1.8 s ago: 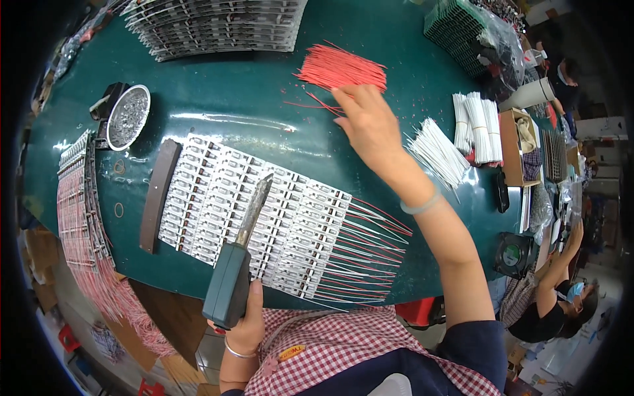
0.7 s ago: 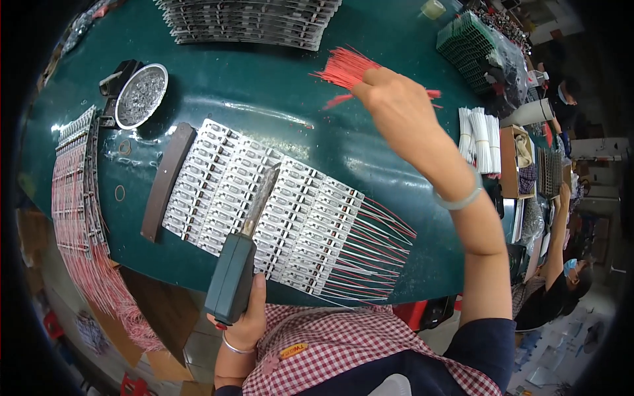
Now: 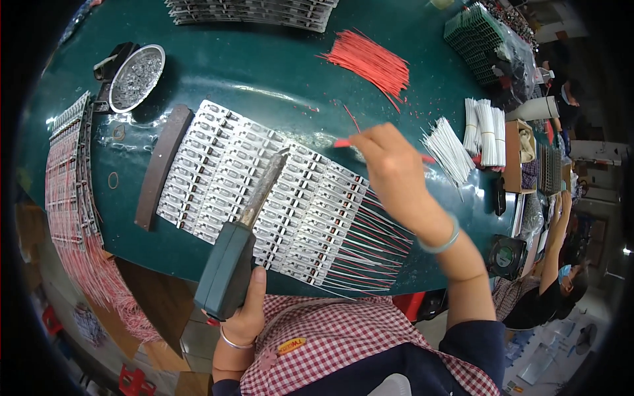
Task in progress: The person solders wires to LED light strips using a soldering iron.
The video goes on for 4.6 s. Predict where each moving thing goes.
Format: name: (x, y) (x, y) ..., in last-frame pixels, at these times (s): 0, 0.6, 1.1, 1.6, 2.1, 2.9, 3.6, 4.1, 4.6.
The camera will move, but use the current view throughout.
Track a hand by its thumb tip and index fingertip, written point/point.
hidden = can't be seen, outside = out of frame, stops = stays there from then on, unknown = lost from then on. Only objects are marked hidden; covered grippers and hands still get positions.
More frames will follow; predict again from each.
dark green soldering gun: (230, 257) (273, 244) (279, 243) (269, 253) (273, 254) (266, 260) (247, 262) (267, 262) (276, 258)
small bunch of red wires: (384, 150) (371, 182) (373, 181) (374, 183) (370, 190) (371, 191) (372, 198) stops
left hand: (255, 270)/(236, 249) (290, 259)/(278, 248) (292, 260)/(283, 251) (288, 265)/(276, 249) (288, 268)/(277, 255) (285, 272)/(275, 259) (273, 275)/(259, 261) (284, 273)/(274, 262) (288, 272)/(280, 264)
right hand: (367, 159)/(356, 146) (350, 193)/(346, 168) (351, 193)/(346, 167) (355, 191)/(349, 167) (348, 202)/(345, 176) (350, 204)/(347, 176) (349, 212)/(345, 186) stops

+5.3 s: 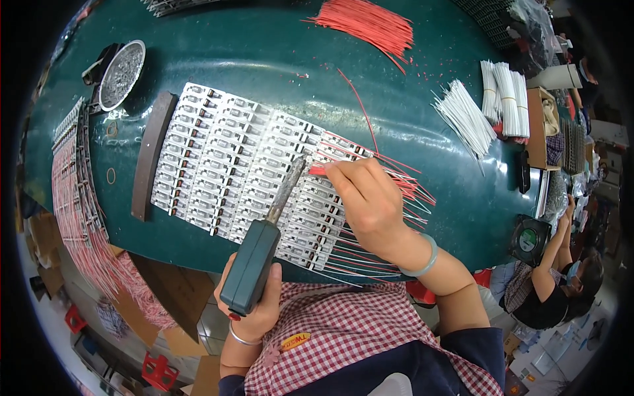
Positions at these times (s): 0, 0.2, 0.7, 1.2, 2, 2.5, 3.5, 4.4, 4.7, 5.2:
dark green soldering gun: (254, 256) (259, 256) (263, 253) (265, 253) (257, 265) (264, 260) (261, 268) (254, 277) (260, 274) (250, 283)
small bunch of red wires: (362, 177) (361, 178) (361, 178) (361, 179) (358, 186) (359, 186) (356, 194) (353, 200) stops
left hand: (274, 266)/(261, 254) (276, 266)/(264, 253) (277, 267)/(269, 259) (278, 267)/(269, 258) (274, 275)/(263, 263) (276, 275)/(267, 265) (276, 279)/(266, 269) (271, 285)/(260, 274) (274, 284)/(265, 274) (270, 288)/(259, 277)
right hand: (341, 194)/(334, 164) (340, 194)/(333, 166) (338, 192)/(332, 165) (337, 193)/(331, 167) (336, 200)/(330, 174) (334, 199)/(328, 173) (333, 207)/(326, 183) (331, 214)/(323, 191) stops

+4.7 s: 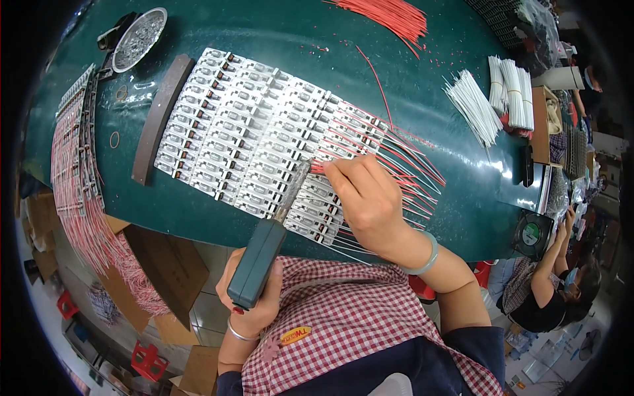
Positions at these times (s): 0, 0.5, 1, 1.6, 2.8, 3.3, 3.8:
dark green soldering gun: (260, 253) (249, 262) (258, 260) (250, 265) stops
small bunch of red wires: (364, 177) (363, 175) (360, 180) (358, 180) (356, 184) stops
left hand: (274, 265)/(265, 253) (270, 269)/(259, 256) (272, 270)/(262, 257) (269, 272)/(259, 260) (268, 275)/(259, 265) stops
right hand: (339, 190)/(332, 164) (339, 189)/(333, 162) (336, 194)/(328, 170) (337, 193)/(330, 167) (337, 196)/(328, 172) stops

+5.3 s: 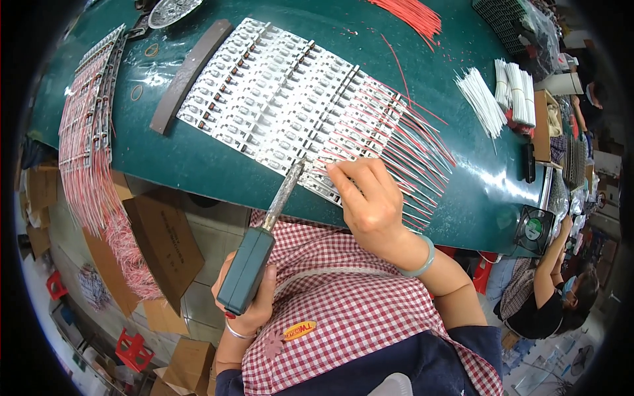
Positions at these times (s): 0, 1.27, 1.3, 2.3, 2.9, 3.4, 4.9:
dark green soldering gun: (250, 260) (233, 253) (232, 254) (259, 260) (256, 261) (233, 257) (186, 202)
white LED strip panel: (289, 110) (289, 110) (289, 110) (289, 110) (289, 110) (292, 103) (319, 143)
single red wire: (401, 69) (407, 69) (406, 68) (355, 196) (357, 193) hidden hidden
left hand: (269, 269)/(258, 258) (258, 262)/(239, 241) (257, 263)/(237, 241) (273, 270)/(264, 259) (274, 269)/(264, 260) (259, 265)/(242, 245) (224, 215)/(195, 190)
right hand: (342, 188)/(335, 165) (391, 48)/(399, 46) (391, 48)/(400, 44) (324, 176)/(329, 176) (324, 173)/(329, 173) (330, 190)/(336, 179) (476, 83)/(471, 72)

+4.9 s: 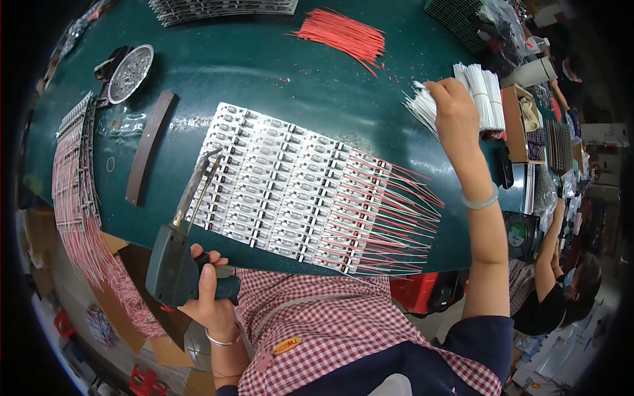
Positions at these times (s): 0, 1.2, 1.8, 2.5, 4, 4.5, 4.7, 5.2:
dark green soldering gun: (173, 257) (250, 227) (257, 233) (251, 246) (240, 255) (256, 257) (259, 257) (246, 267)
small bunch of white wires: (436, 97) (360, 151) (359, 151) (357, 159) (358, 160) stops
left hand: (206, 266)/(180, 245) (270, 242)/(257, 229) (273, 248)/(262, 238) (268, 259)/(257, 247) (265, 268)/(246, 250) (270, 270)/(261, 258) (270, 268)/(261, 257) (265, 274)/(253, 261)
right hand: (435, 95)/(429, 85) (328, 170)/(318, 145) (326, 173)/(317, 146) (325, 181)/(315, 153) (326, 182)/(316, 157) (323, 189)/(313, 162) stops

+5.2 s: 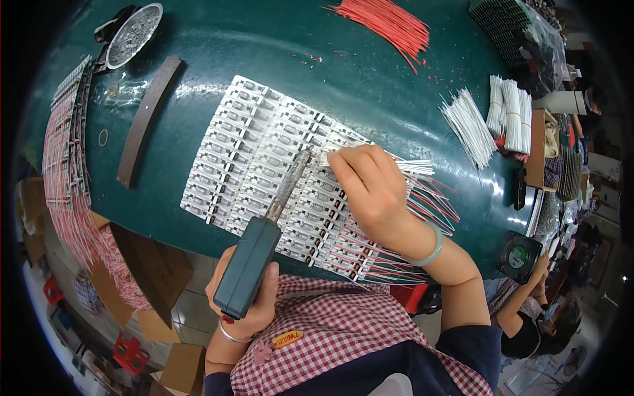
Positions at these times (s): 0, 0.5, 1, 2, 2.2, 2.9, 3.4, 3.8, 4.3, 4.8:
dark green soldering gun: (251, 256) (258, 255) (259, 256) (263, 261) (261, 261) (258, 267) (263, 267) (264, 266) (240, 276) (253, 274)
small bunch of white wires: (380, 161) (372, 168) (372, 167) (366, 176) (366, 176) (361, 182) (361, 182) (362, 181) (363, 181) (356, 186)
left hand: (271, 265)/(259, 251) (274, 267)/(265, 255) (276, 267)/(265, 257) (275, 269)/(267, 261) (275, 272)/(266, 262) (272, 278)/(263, 266) (275, 276)/(266, 268) (274, 275)/(266, 268) (265, 286)/(247, 265) (270, 283)/(260, 271)
right hand: (343, 182)/(335, 155) (338, 187)/(330, 159) (338, 187)/(329, 159) (333, 193)/(322, 167) (333, 194)/(325, 165) (331, 201)/(321, 175) (330, 201)/(320, 174) (331, 200)/(322, 173) (331, 200)/(322, 174) (327, 204)/(318, 183)

